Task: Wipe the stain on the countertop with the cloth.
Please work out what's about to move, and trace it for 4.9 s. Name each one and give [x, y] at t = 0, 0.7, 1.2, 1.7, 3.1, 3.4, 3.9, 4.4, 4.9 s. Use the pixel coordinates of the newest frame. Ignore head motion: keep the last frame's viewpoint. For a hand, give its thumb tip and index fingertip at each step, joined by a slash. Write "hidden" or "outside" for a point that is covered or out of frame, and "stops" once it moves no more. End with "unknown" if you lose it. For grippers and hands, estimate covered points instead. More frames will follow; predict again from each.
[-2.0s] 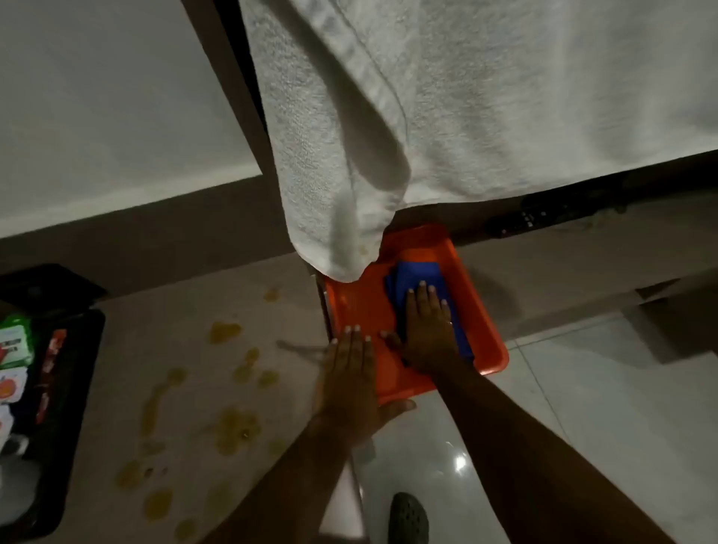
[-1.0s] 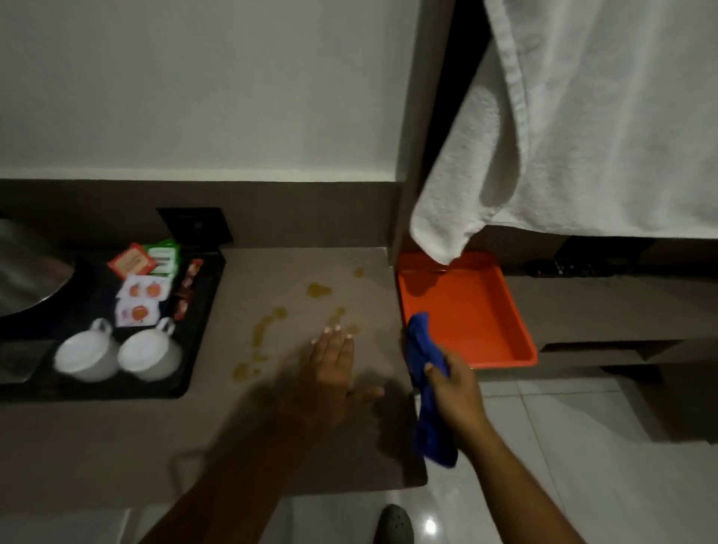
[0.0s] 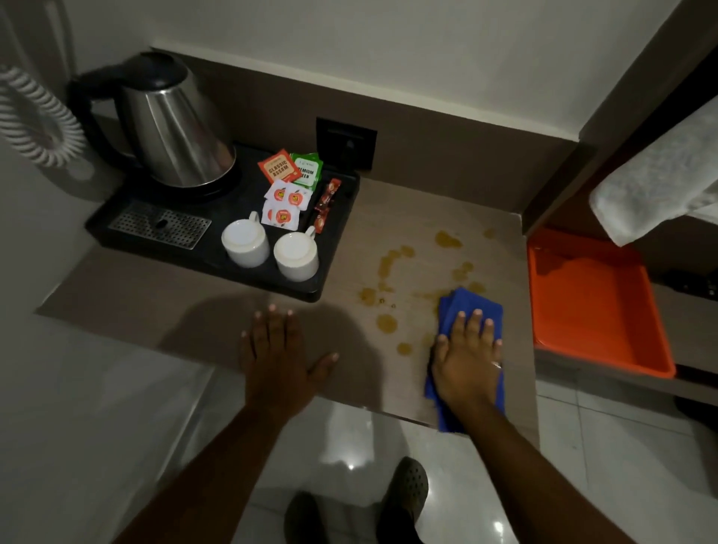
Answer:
blue cloth: [467, 357] [426, 375] [414, 375] [366, 354] [391, 340] [501, 335] [492, 344] [422, 353] [449, 273]
left hand: [335, 352]/[288, 319] [327, 346]/[274, 309] [322, 343]/[272, 306] [299, 332]/[267, 309] [309, 322]/[255, 306] stops
right hand: [445, 335]/[466, 312] [402, 379]/[401, 342] [386, 373]/[390, 336] [340, 344]/[355, 311] [359, 330]/[373, 298] [483, 317]/[501, 295] [470, 335]/[477, 305] [396, 354]/[398, 319] [426, 261]/[439, 240]

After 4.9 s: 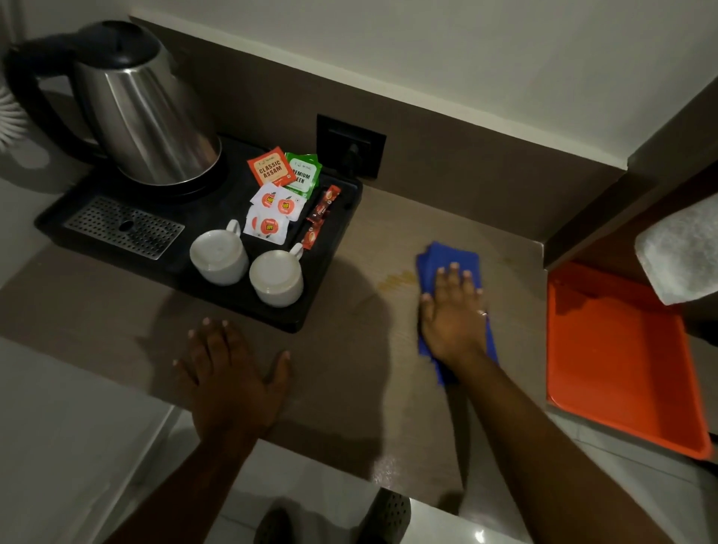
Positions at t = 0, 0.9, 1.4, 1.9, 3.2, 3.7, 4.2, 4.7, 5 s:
blue cloth: [454, 308] [514, 317] [454, 329] [414, 243] [431, 274] [515, 440] [341, 421] [458, 377] [485, 381]
left hand: [283, 354]/[224, 327] [282, 352]/[224, 327] [283, 353]/[223, 327] [286, 350]/[225, 325] [283, 354]/[224, 327] [264, 355]/[223, 333] [253, 356]/[223, 335] stops
right hand: [429, 292]/[446, 268] [495, 304]/[513, 283] [430, 325]/[431, 290] [392, 233]/[415, 214] [405, 267]/[422, 242] [493, 424]/[514, 390] [311, 434]/[324, 384] [432, 356]/[464, 334] [458, 363]/[484, 335]

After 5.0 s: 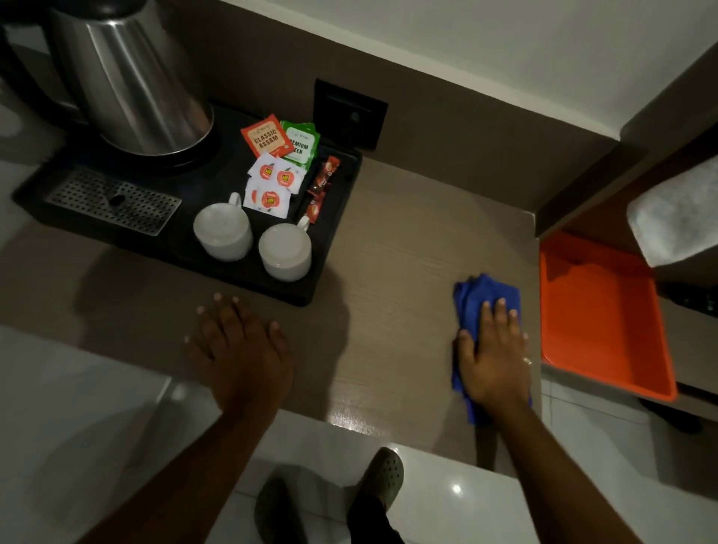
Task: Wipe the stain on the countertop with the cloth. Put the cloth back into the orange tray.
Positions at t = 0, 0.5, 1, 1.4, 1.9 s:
blue cloth: [489, 345] [407, 286] [426, 327] [658, 377] [682, 345]
left hand: [270, 329]/[232, 308] [273, 326]/[236, 307] [323, 359]/[300, 329] [555, 348]/[548, 304] [585, 348]/[561, 300]
right hand: [464, 330]/[487, 303] [373, 287]/[394, 247] [438, 311]/[428, 287] [671, 367]/[674, 356] [692, 332]/[681, 328]

